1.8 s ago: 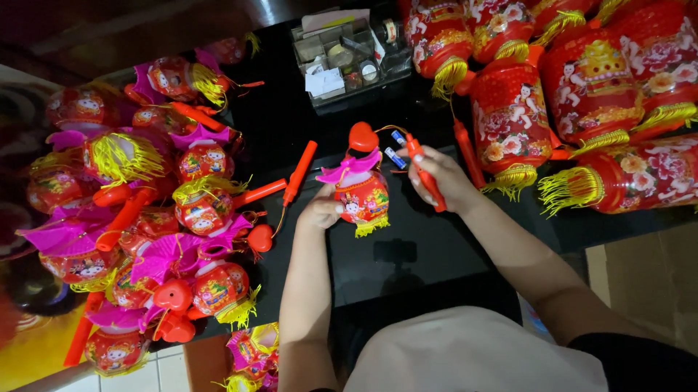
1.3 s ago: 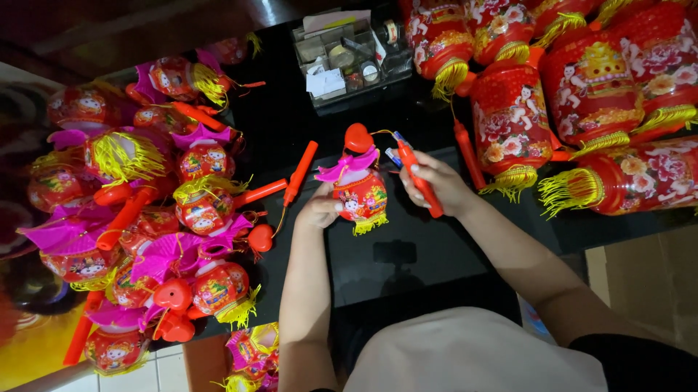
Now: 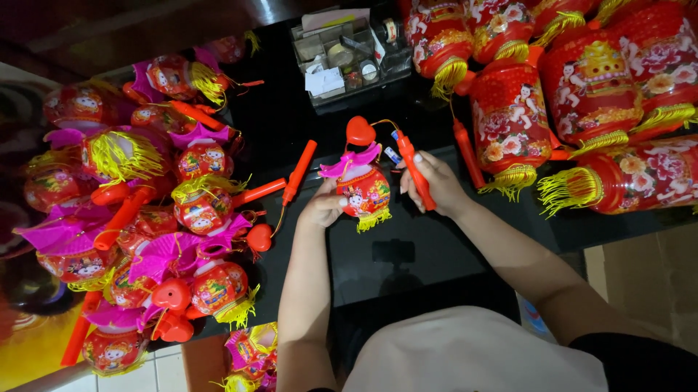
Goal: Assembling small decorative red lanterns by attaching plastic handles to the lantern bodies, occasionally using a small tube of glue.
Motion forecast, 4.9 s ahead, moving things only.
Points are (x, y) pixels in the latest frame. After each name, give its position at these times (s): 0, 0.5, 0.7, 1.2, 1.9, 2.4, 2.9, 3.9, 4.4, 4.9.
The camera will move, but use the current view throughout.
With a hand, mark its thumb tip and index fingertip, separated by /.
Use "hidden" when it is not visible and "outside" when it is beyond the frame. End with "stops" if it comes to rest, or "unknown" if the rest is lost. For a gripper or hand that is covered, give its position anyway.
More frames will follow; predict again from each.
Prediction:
small red lantern with pink roof and yellow tassel: (364, 191) (363, 188) (364, 189) (364, 188) (362, 185) (356, 178) (359, 181) (358, 176) (358, 178) (364, 180)
left hand: (351, 203)/(361, 167) (349, 200)/(359, 166) (350, 200)/(359, 165) (350, 199)/(360, 165) (349, 196)/(358, 163) (343, 186)/(347, 155) (342, 183)/(349, 157) (339, 182)/(342, 151) (339, 185)/(345, 155) (346, 189)/(361, 168)
right hand: (416, 155)/(402, 167) (414, 155)/(400, 162) (416, 154)/(403, 156) (411, 160)/(404, 164) (415, 165)/(411, 169) (418, 167)/(413, 167) (425, 155)/(419, 155) (420, 160)/(414, 160) (419, 159)/(409, 159) (414, 162)/(405, 160)

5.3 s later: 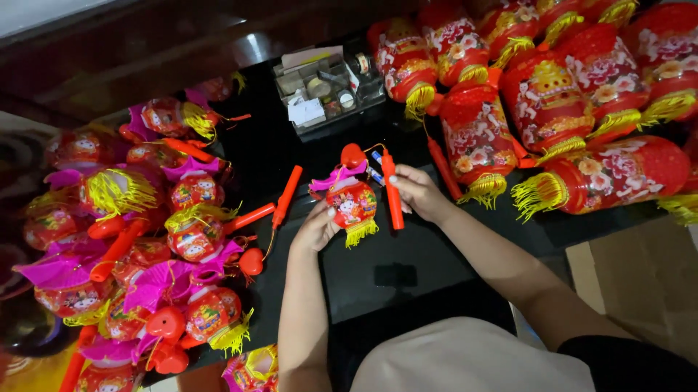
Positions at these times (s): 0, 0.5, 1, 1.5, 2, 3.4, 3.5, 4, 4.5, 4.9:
small red lantern with pink roof and yellow tassel: (352, 204) (365, 225) (370, 231) (324, 225) (299, 215) stops
red plastic lantern handle: (393, 192) (409, 207) (409, 203) (392, 196) (398, 196) (379, 186) stops
left hand: (334, 210)/(346, 194) (375, 245)/(361, 203) (385, 251)/(362, 203) (332, 218)/(309, 213) (389, 187)/(377, 179) (359, 186)/(360, 170) (360, 185)/(361, 170) (357, 184)/(359, 170) stops
right hand: (392, 180)/(385, 178) (406, 213)/(393, 201) (412, 219)/(401, 191) (388, 188)/(376, 188) (394, 190)/(380, 183) (391, 188)/(404, 200) (392, 188)/(410, 202) (395, 188)/(399, 187) (391, 187)/(394, 175) (388, 189)/(392, 183)

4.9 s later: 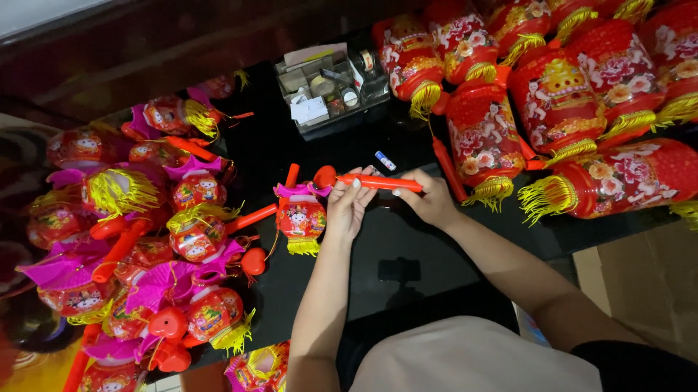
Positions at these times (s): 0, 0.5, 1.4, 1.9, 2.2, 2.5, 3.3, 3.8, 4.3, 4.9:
red plastic lantern handle: (382, 183) (383, 183) (382, 187) (382, 186) (382, 190) (387, 180) (350, 188) (356, 190) (357, 191) (368, 193)
blue and white battery: (377, 175) (377, 175) (377, 175) (377, 175) (377, 175) (377, 175) (377, 175) (385, 180) (394, 185) (391, 162)
left hand: (358, 182)/(360, 168) (360, 182)/(362, 169) (355, 175)/(359, 176) (352, 173)/(356, 180) (348, 171)/(355, 178) (350, 175)/(363, 181) (332, 174)/(346, 182) (340, 173)/(360, 184) (341, 175)/(353, 183) (356, 181)/(362, 188)
right hand: (393, 190)/(398, 184) (398, 184)/(407, 192) (391, 195)/(397, 183) (395, 191)/(404, 194) (392, 200)/(402, 191) (394, 192)/(405, 184) (368, 184)/(367, 152) (379, 176)/(381, 173) (384, 186)/(387, 180) (403, 155)/(401, 149)

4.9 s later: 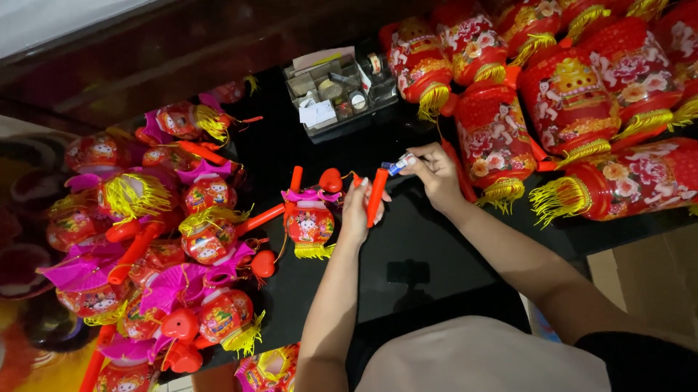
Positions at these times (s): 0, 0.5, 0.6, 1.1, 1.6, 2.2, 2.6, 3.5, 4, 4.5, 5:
red plastic lantern handle: (376, 196) (383, 198) (382, 201) (378, 198) (379, 197) (380, 198) (381, 198) (385, 199) (388, 186) (394, 190) (395, 193)
blue and white battery: (387, 166) (387, 166) (387, 166) (387, 166) (399, 174) (405, 164) (399, 171) hidden hidden hidden hidden
left hand: (364, 184)/(370, 191) (374, 184)/(380, 189) (374, 185)/(380, 190) (367, 184)/(374, 192) (369, 182)/(376, 190) (370, 182)/(377, 190) (372, 182)/(377, 188) (376, 185)/(379, 192) (369, 187)/(372, 185) (379, 183)/(378, 173) (385, 185)/(382, 173)
right hand: (411, 159)/(410, 152) (409, 161)/(408, 151) (406, 164)/(404, 154) (401, 165)/(398, 147) (393, 178)/(394, 163) (410, 161)/(403, 148) (404, 169)/(401, 159) (395, 173)/(396, 172) (393, 178)/(386, 173) (390, 199)/(391, 183) (391, 197)/(391, 190)

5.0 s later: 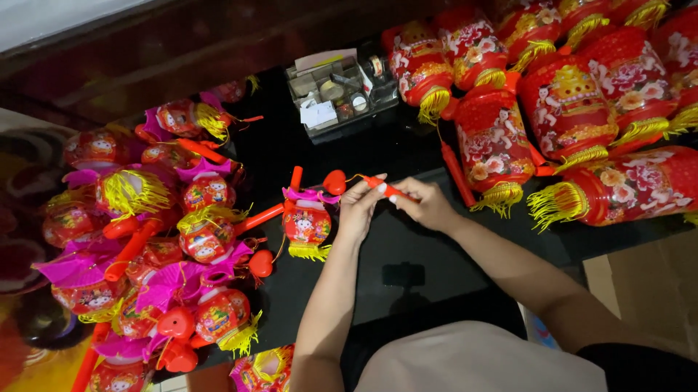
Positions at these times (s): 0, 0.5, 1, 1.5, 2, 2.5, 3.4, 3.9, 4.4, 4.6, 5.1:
small red lantern with pink roof and yellow tassel: (306, 223) (306, 223) (306, 223) (306, 223) (306, 223) (306, 223) (306, 223) (325, 207) (345, 196) (357, 197) (358, 204)
red plastic lantern handle: (395, 194) (403, 201) (402, 199) (404, 203) (401, 202) (401, 205) (396, 199) (406, 185) (417, 182) (418, 181) (415, 186)
left hand: (385, 186)/(382, 174) (384, 192)/(385, 175) (382, 190)/(380, 168) (385, 192)/(384, 173) (379, 189)/(378, 176) (382, 192)/(382, 176) (382, 186)/(385, 172) (347, 214)/(301, 184) (333, 186)/(339, 182) (335, 193)/(351, 188) (338, 210)/(351, 190)
right hand: (391, 198)/(391, 191) (397, 189)/(388, 196) (399, 186)/(399, 211) (393, 185)/(397, 210) (396, 191)/(393, 210) (391, 182)/(414, 218) (390, 200)/(379, 194) (405, 179)/(397, 185) (415, 169)/(405, 181) (415, 172)/(403, 178) (410, 174)/(398, 179)

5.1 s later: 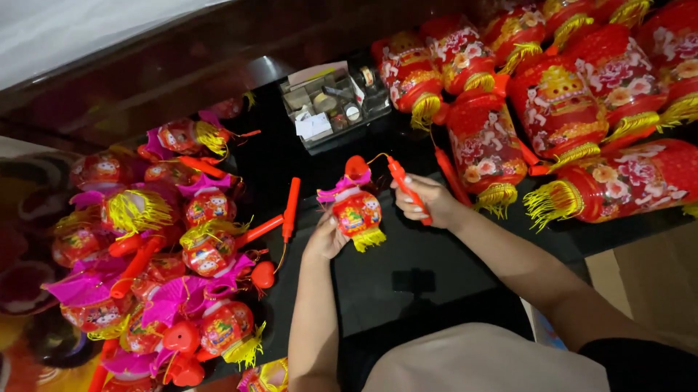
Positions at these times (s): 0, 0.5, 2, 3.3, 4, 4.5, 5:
red plastic lantern handle: (410, 192) (409, 194) (408, 194) (408, 196) (408, 196) (404, 201) (402, 204)
right hand: (405, 180)/(393, 186) (403, 181)/(393, 190) (402, 180)/(393, 190) (399, 181)/(390, 193) (400, 181)/(392, 192) (392, 184)/(394, 205) (392, 193)/(387, 203)

